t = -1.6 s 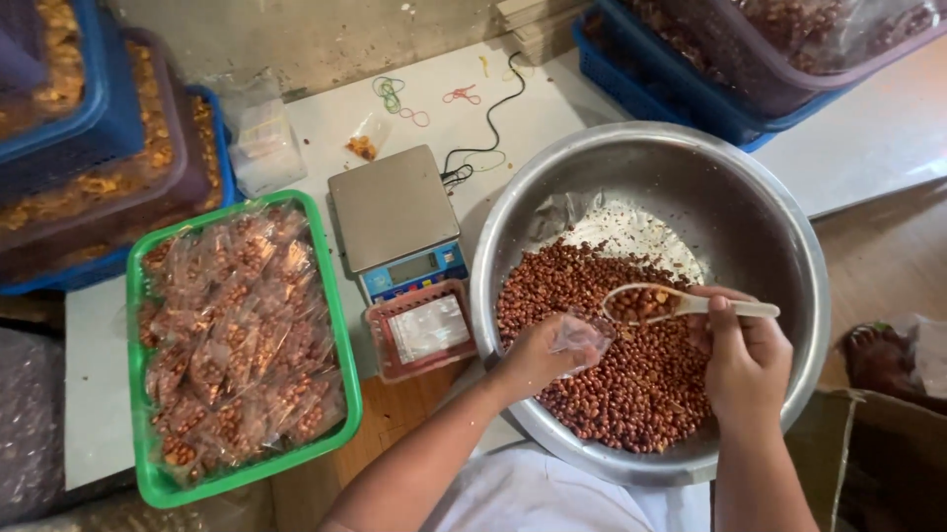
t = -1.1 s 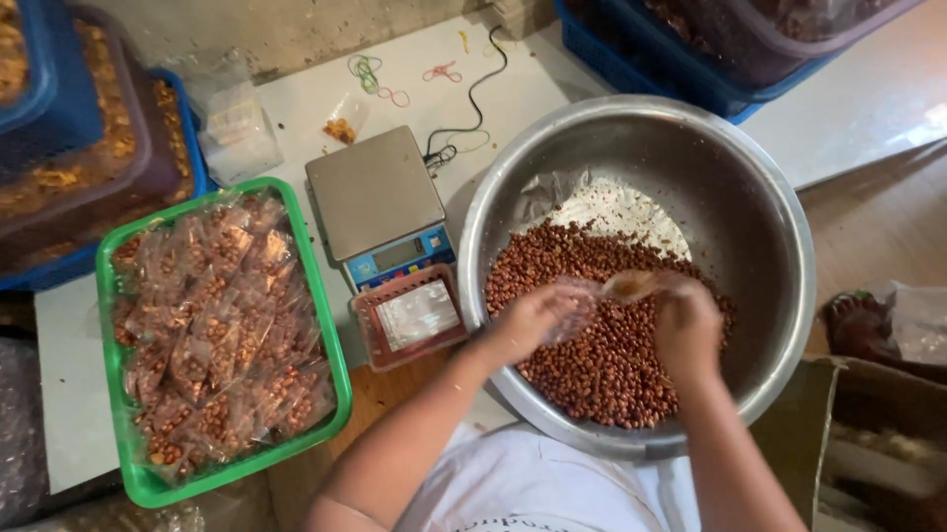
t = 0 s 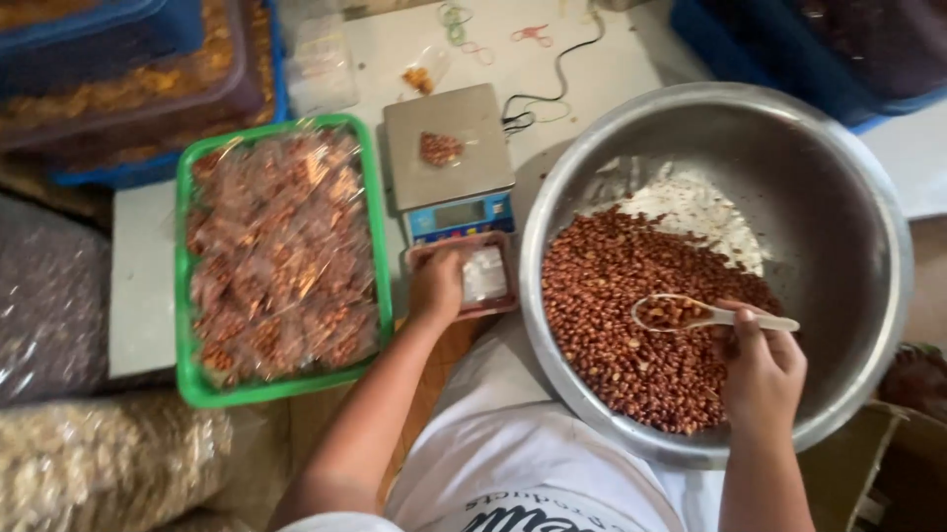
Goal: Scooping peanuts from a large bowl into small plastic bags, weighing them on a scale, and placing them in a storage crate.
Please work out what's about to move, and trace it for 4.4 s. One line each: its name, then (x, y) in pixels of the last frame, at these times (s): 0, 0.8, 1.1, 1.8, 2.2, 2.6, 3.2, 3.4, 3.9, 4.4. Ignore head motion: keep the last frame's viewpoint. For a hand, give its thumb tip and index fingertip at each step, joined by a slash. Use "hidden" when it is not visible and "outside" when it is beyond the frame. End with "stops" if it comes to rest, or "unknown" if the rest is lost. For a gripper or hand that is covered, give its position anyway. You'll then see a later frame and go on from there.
white plastic spoon: (698, 313) (751, 289) (706, 304) (688, 315) (733, 308) (767, 313) (778, 311) (733, 342) (758, 339) (709, 321)
small clear peanut bag: (442, 148) (442, 148) (442, 148) (436, 142) (531, 182) (662, 344) (639, 320) (485, 150) (438, 149) (438, 149)
small clear peanut bag: (476, 272) (643, 318) (651, 315) (522, 225) (451, 177) (451, 177) (451, 177) (461, 176) (484, 173) (625, 320)
left hand: (461, 263)/(471, 249) (650, 333)/(646, 324) (644, 346)/(650, 319) (481, 180)/(459, 141) (516, 155)/(515, 149) (643, 367)/(673, 317) (639, 308)/(651, 313) (491, 142)/(498, 143) (462, 157)/(464, 154) (640, 311)/(653, 302)
right hand: (743, 312)/(723, 307) (800, 293)/(771, 291) (735, 328)/(708, 302) (722, 315)/(700, 313) (777, 309)/(758, 302) (816, 319)/(795, 309) (832, 314)/(814, 306) (763, 358)/(749, 344) (801, 347)/(782, 338) (731, 339)/(718, 324)

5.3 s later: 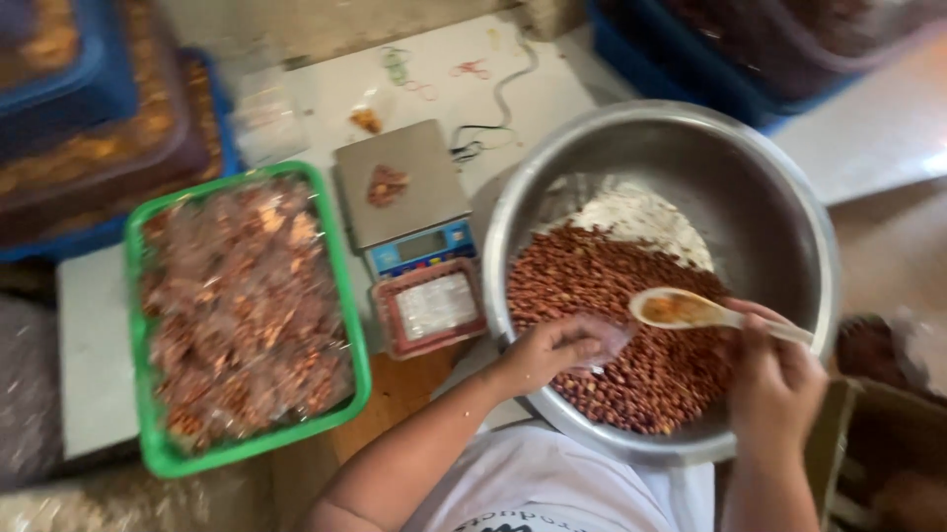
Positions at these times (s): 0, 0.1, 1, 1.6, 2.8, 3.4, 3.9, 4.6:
white plastic spoon: (704, 313) (725, 323) (722, 351) (721, 363) (689, 328) (714, 304) (723, 288) (664, 338)
small clear peanut bag: (388, 185) (388, 185) (226, 336) hidden hidden hidden hidden hidden
small clear peanut bag: (598, 341) (518, 285) (216, 342) hidden hidden hidden hidden hidden
small clear peanut bag: hidden hidden hidden hidden (560, 310) (604, 329) (608, 324) (403, 199)
left hand: (595, 345)/(608, 327) (517, 280)/(527, 282) (250, 320)/(242, 312) (400, 324)/(385, 291) (553, 299)/(583, 285) (621, 348)/(612, 333) (629, 352)/(637, 310) (457, 263)/(445, 247)

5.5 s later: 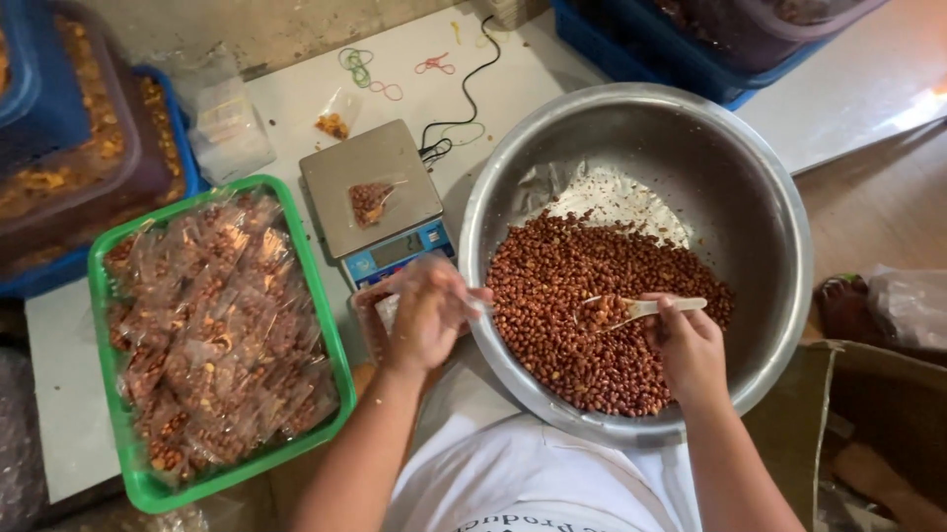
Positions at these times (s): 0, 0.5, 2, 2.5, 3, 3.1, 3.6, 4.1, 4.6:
white plastic spoon: (636, 309) (642, 313) (700, 299) (729, 306) (730, 316) (734, 320) (686, 336) (660, 356) (657, 354)
small clear peanut bag: (371, 201) (371, 201) (371, 201) (364, 161) (564, 300) (572, 303) (546, 288) (350, 170) (349, 175)
small clear peanut bag: (448, 288) (490, 309) (432, 236) (397, 226) (363, 216) (363, 216) (363, 216) (376, 200) (467, 247)
left hand: (437, 270)/(452, 284) (474, 276)/(497, 301) (446, 243)/(455, 238) (387, 169)/(354, 145) (555, 296)/(564, 275) (559, 298)/(568, 287) (537, 260)/(558, 264) (398, 193)/(362, 176) (449, 231)/(475, 228)
right hand: (664, 300)/(650, 298) (674, 303)/(661, 300) (739, 302)/(728, 292) (769, 307)/(755, 301) (775, 322)/(760, 312) (777, 325)/(761, 317) (714, 346)/(699, 335) (678, 351)/(664, 352) (675, 350)/(660, 349)

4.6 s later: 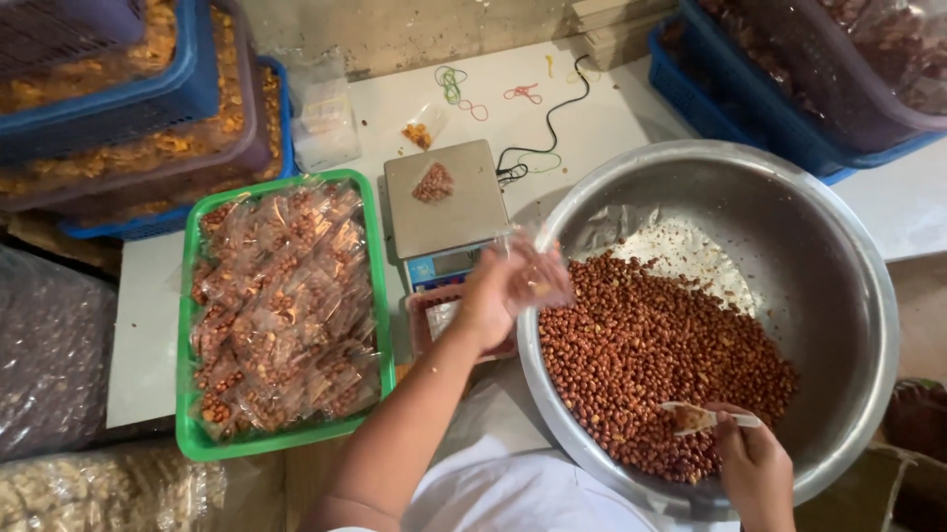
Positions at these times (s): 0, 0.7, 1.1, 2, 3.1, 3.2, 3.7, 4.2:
white plastic spoon: (706, 418) (709, 421) (708, 420) (756, 392) (793, 383) (807, 398) (812, 417) (810, 423)
small clear peanut bag: (434, 183) (434, 183) (434, 183) (468, 170) (615, 340) (524, 255) (449, 211) (456, 218)
small clear peanut bag: (537, 272) (599, 339) (601, 359) hidden (440, 219) (440, 219) (460, 194) (610, 359)
left hand: (522, 253)/(548, 255) (590, 304)/(613, 320) (591, 315)/(618, 335) (472, 182)/(458, 156) (608, 340)/(623, 349) (532, 261)/(546, 262) (474, 200)/(452, 174) (612, 350)/(630, 327)
right hand: (726, 419)/(709, 414) (728, 422)/(712, 417) (729, 419)/(712, 416) (796, 396)/(778, 388) (840, 384)/(829, 376) (852, 396)/(840, 388) (858, 415)/(841, 407) (859, 424)/(842, 416)

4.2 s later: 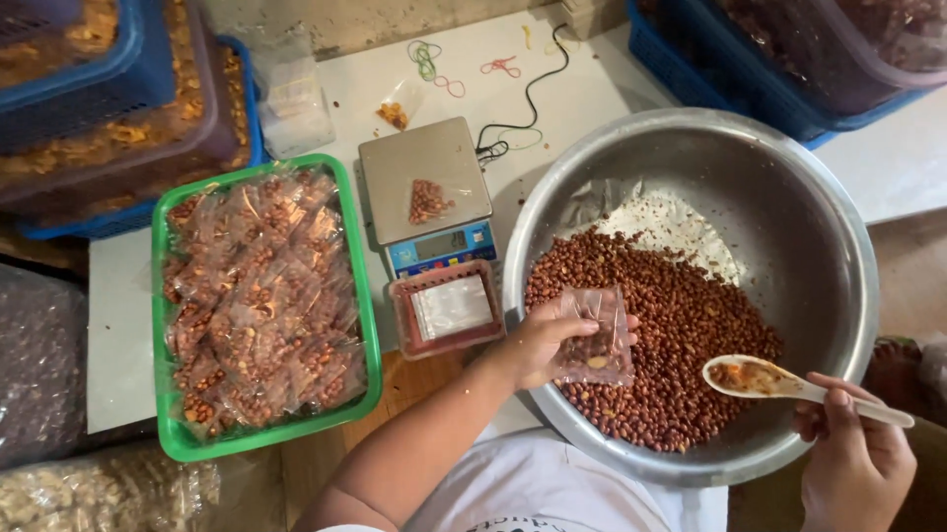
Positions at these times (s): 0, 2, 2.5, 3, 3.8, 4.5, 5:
white plastic spoon: (792, 387) hidden hidden (693, 385) (706, 348) (728, 359) (759, 328)
small clear peanut bag: (431, 199) (192, 341) (201, 325) hidden hidden hidden hidden
small clear peanut bag: (593, 335) (190, 342) (198, 326) hidden hidden hidden hidden
small clear peanut bag: hidden hidden hidden hidden (450, 301) (565, 314) (637, 347)
left hand: (596, 326)/(613, 303) (216, 334)/(196, 320) (228, 316)/(198, 312) (451, 316)/(459, 304) (454, 316)/(458, 311) (565, 297)/(586, 293) (643, 361)/(633, 357)

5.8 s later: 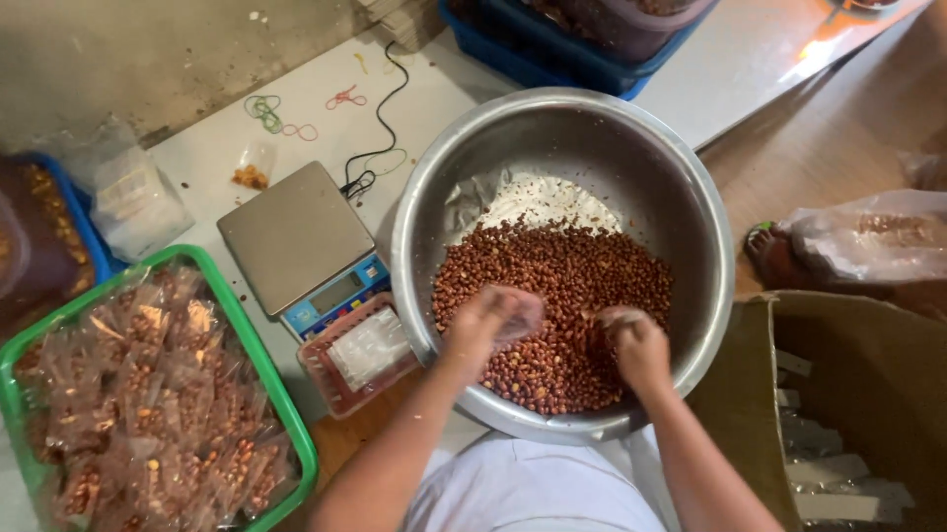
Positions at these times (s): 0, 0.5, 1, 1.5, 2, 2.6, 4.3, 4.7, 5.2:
white plastic spoon: (607, 325) (601, 332) (605, 305) (602, 308) (590, 295) (611, 279) (625, 292) (561, 362) (583, 349)
green tray of peanut packets: (151, 414) (151, 414) (151, 414) (151, 414) (151, 414) (151, 414) (151, 414) (151, 414) (210, 417)
small clear peanut bag: (516, 313) (386, 274) (288, 244) (288, 244) (288, 244) (288, 244) (119, 527) outside hidden
small clear peanut bag: hidden hidden (376, 336) (380, 336) (455, 322) (534, 315) (303, 265) stops
left hand: (513, 295)/(526, 293) (336, 258)/(321, 233) (386, 356)/(372, 329) (374, 340)/(377, 321) (479, 330)/(475, 322) (539, 327)/(545, 304) (156, 509)/(109, 522) outside outside
right hand: (623, 328)/(607, 319) (623, 319)/(609, 321) (633, 293)/(618, 291) (625, 297)/(615, 295) (619, 291)/(599, 292) (651, 313)/(626, 298) (624, 308)/(609, 287) (559, 354)/(549, 330) (330, 438)/(327, 403)

